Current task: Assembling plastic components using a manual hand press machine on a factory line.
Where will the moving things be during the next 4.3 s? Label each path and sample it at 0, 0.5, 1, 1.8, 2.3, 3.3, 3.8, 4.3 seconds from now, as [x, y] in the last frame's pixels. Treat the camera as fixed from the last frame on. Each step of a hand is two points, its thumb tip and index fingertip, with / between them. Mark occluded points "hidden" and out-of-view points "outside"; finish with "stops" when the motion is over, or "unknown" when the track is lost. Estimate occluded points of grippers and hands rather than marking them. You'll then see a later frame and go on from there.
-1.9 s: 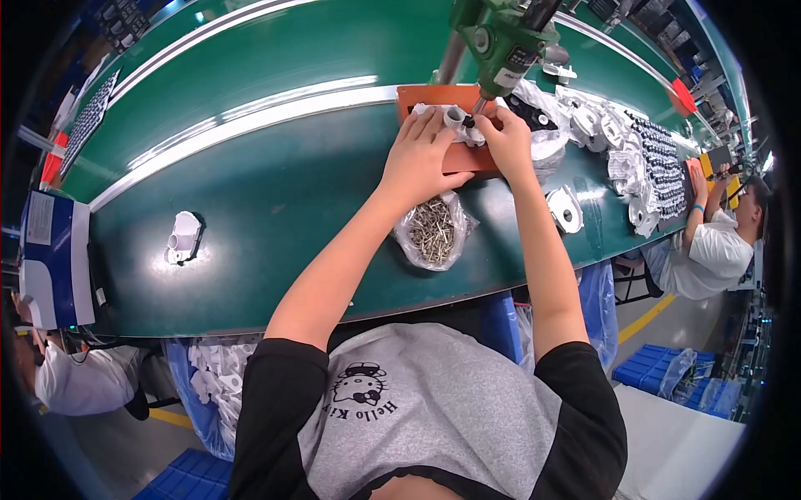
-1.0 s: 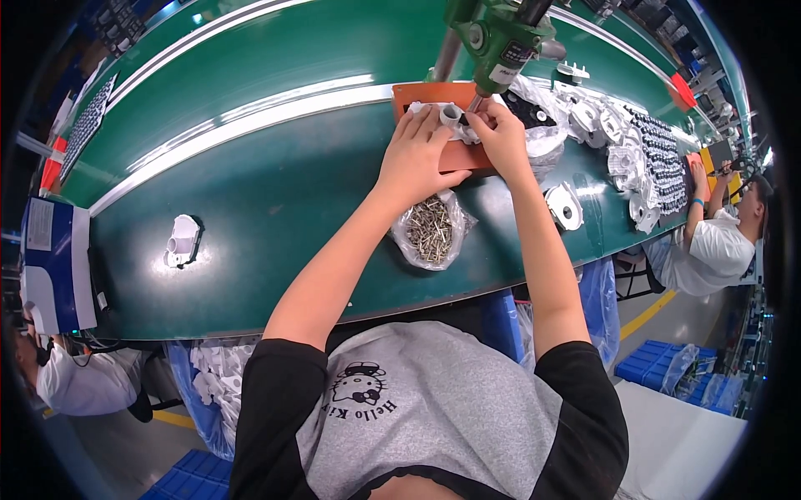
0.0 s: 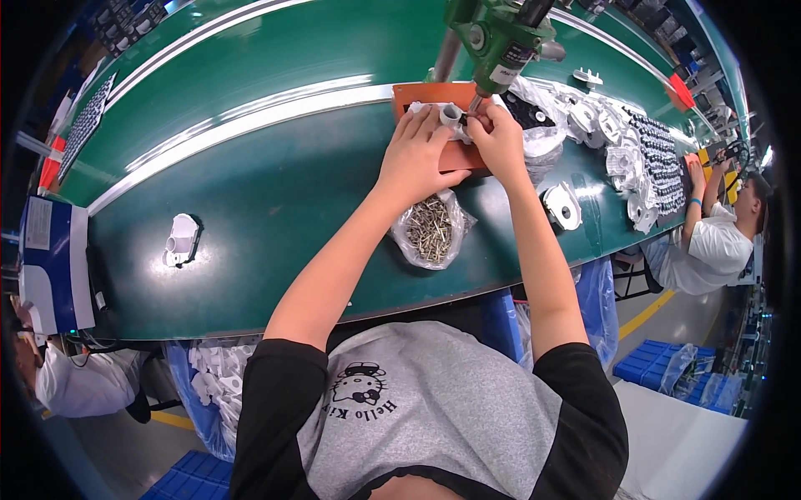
hand press lever with red grip: hidden hidden hidden hidden hidden outside [588, 31] [631, 88]

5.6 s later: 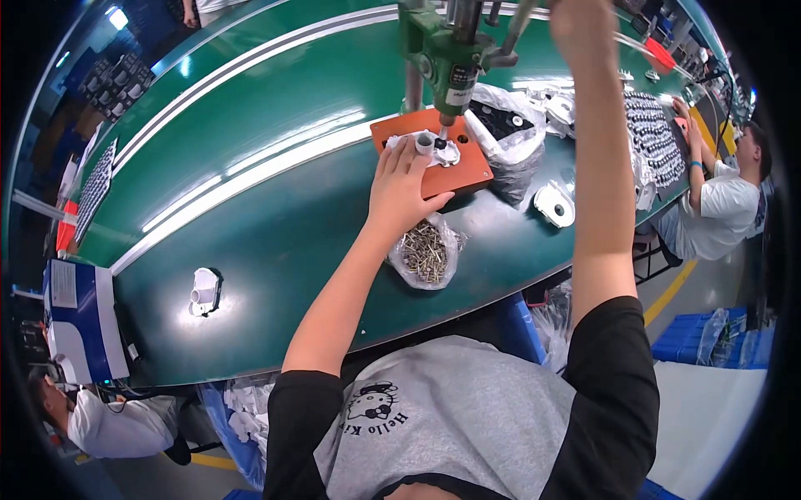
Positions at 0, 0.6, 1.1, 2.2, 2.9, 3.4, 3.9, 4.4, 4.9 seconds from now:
white plastic housing assembly: [424, 149] [428, 140] [467, 142] [279, 105] stops
white plastic housing with tube socket: [205, 290] [205, 290] [205, 290] [209, 284] [224, 304] [274, 267] [345, 255] [363, 278] [383, 293]
white plastic cover plate with hole: [554, 205] [554, 218] [557, 228] [556, 210] [524, 195] [472, 242] [418, 270] [410, 267] [400, 290]
left hand: [450, 192]/[432, 154] [442, 190]/[413, 141] [429, 156]/[415, 127] [213, 280]/[196, 274] [220, 301]/[203, 291] [268, 263]/[270, 261] [348, 265]/[346, 245] [352, 262]/[360, 258] [373, 262]/[382, 271]
right hand: outside [554, 225]/[572, 208] [560, 236]/[571, 225] [553, 233]/[571, 218] [542, 211]/[554, 183] [487, 245]/[484, 199] [420, 287]/[418, 232] [411, 298]/[412, 235] [397, 313]/[390, 259]

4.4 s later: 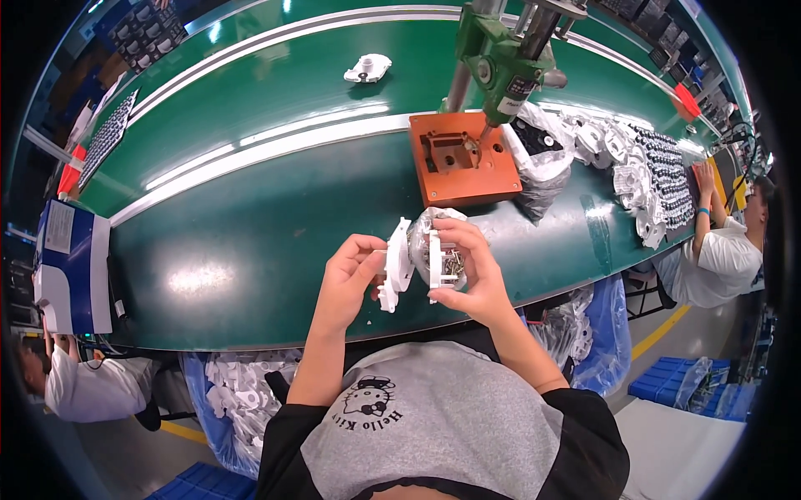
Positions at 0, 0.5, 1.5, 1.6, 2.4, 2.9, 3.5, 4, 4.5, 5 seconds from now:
white plastic housing with tube socket: [396, 264] [410, 283] [444, 254] [446, 252] [434, 166] [471, 145] stops
white plastic cover plate with hole: [437, 261] [422, 283] [448, 261] [450, 260] hidden hidden hidden hidden hidden hidden
left hand: [376, 247]/[383, 245] [398, 251]/[402, 261] [441, 287]/[426, 262] [437, 281]/[424, 261] [400, 195]/[397, 179] [439, 164]/[442, 153] [458, 163]/[458, 154] stops
right hand: [429, 293]/[441, 230] [412, 306]/[417, 250] [436, 281]/[448, 229] [439, 280]/[450, 228] [484, 239]/[481, 236] unknown

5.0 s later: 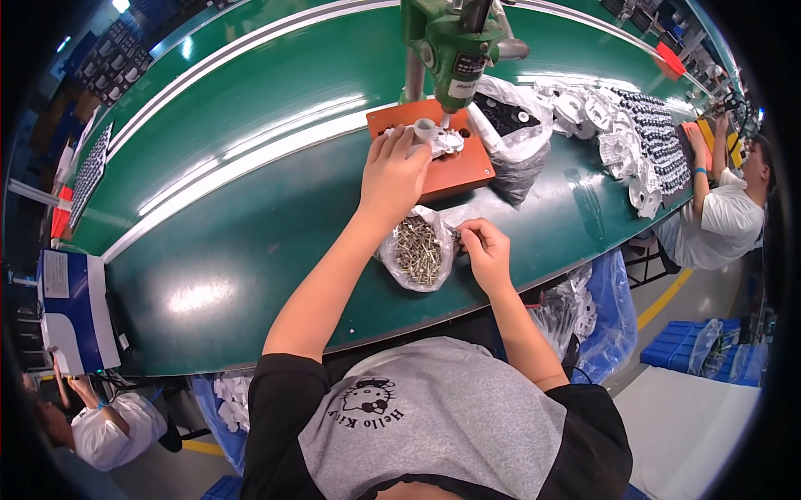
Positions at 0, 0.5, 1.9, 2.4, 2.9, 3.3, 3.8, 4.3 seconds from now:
left hand: [426, 159]/[425, 145] [424, 158]/[423, 147] [423, 157]/[422, 149] [441, 175]/[422, 157] [445, 187]/[423, 155] stops
right hand: [463, 231]/[460, 230] [463, 231]/[460, 229] [462, 231]/[461, 230] [461, 230]/[460, 230] [485, 206]/[479, 206] [504, 113]/[507, 105] [507, 113]/[517, 109] [496, 107]/[502, 101]

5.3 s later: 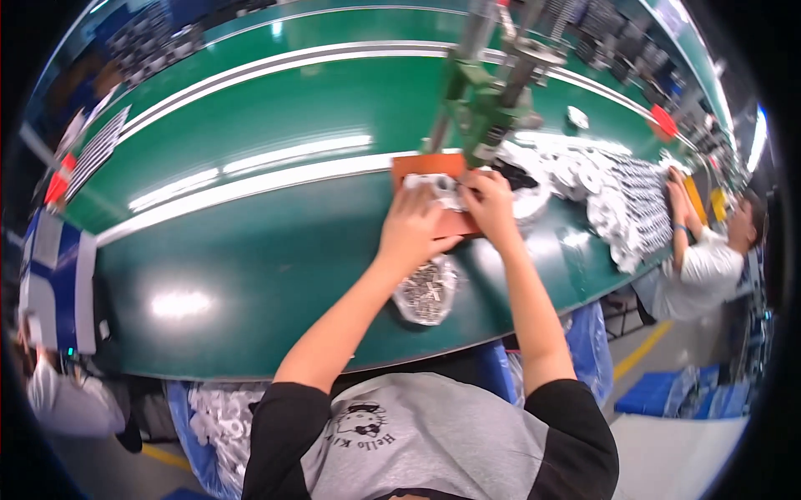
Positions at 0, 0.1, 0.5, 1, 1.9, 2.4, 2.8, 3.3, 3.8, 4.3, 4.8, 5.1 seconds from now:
small metal pin: hidden hidden hidden hidden hidden hidden [476, 195] [465, 185] [466, 188] [471, 189] [461, 190] hidden
right hand: [463, 188]/[465, 182] [465, 189]/[467, 183] [467, 190]/[469, 184] [462, 198]/[461, 192] [433, 286]/[435, 281] [432, 274]/[431, 271] [481, 201]/[480, 199] [470, 185]/[471, 184] [467, 184]/[466, 182] [469, 187]/[467, 181] [458, 192]/[461, 184] [493, 157]/[489, 149]

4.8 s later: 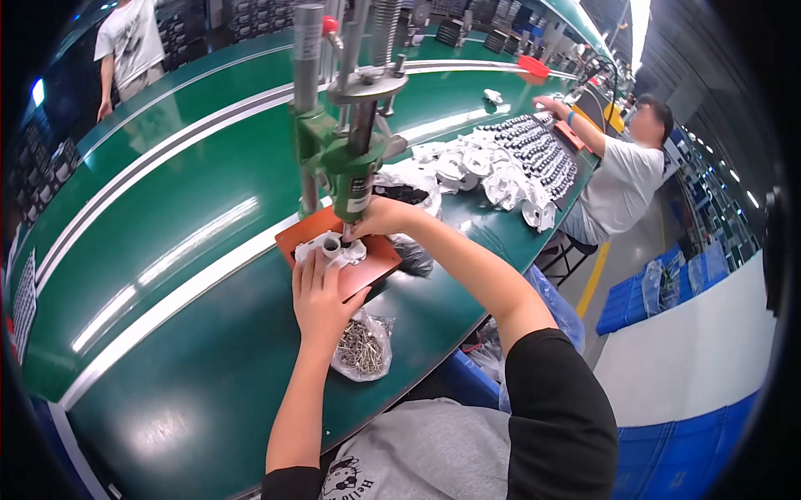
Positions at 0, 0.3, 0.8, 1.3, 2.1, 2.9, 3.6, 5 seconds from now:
white plastic housing with tube socket: [330, 250] [327, 252] [326, 251] [329, 251] [340, 251] [214, 236] hidden hidden
hand press lever with red grip: [338, 52] [338, 52] [362, 92] [389, 124] [451, 207] hidden hidden hidden
left hand: [361, 288]/[336, 264] [357, 289]/[330, 267] [369, 287]/[343, 264] [360, 290]/[332, 265] [350, 270]/[328, 245] [219, 245]/[191, 246] outside outside
right hand: [346, 239]/[346, 230] [367, 188]/[360, 182] [516, 52]/[499, 54] unknown

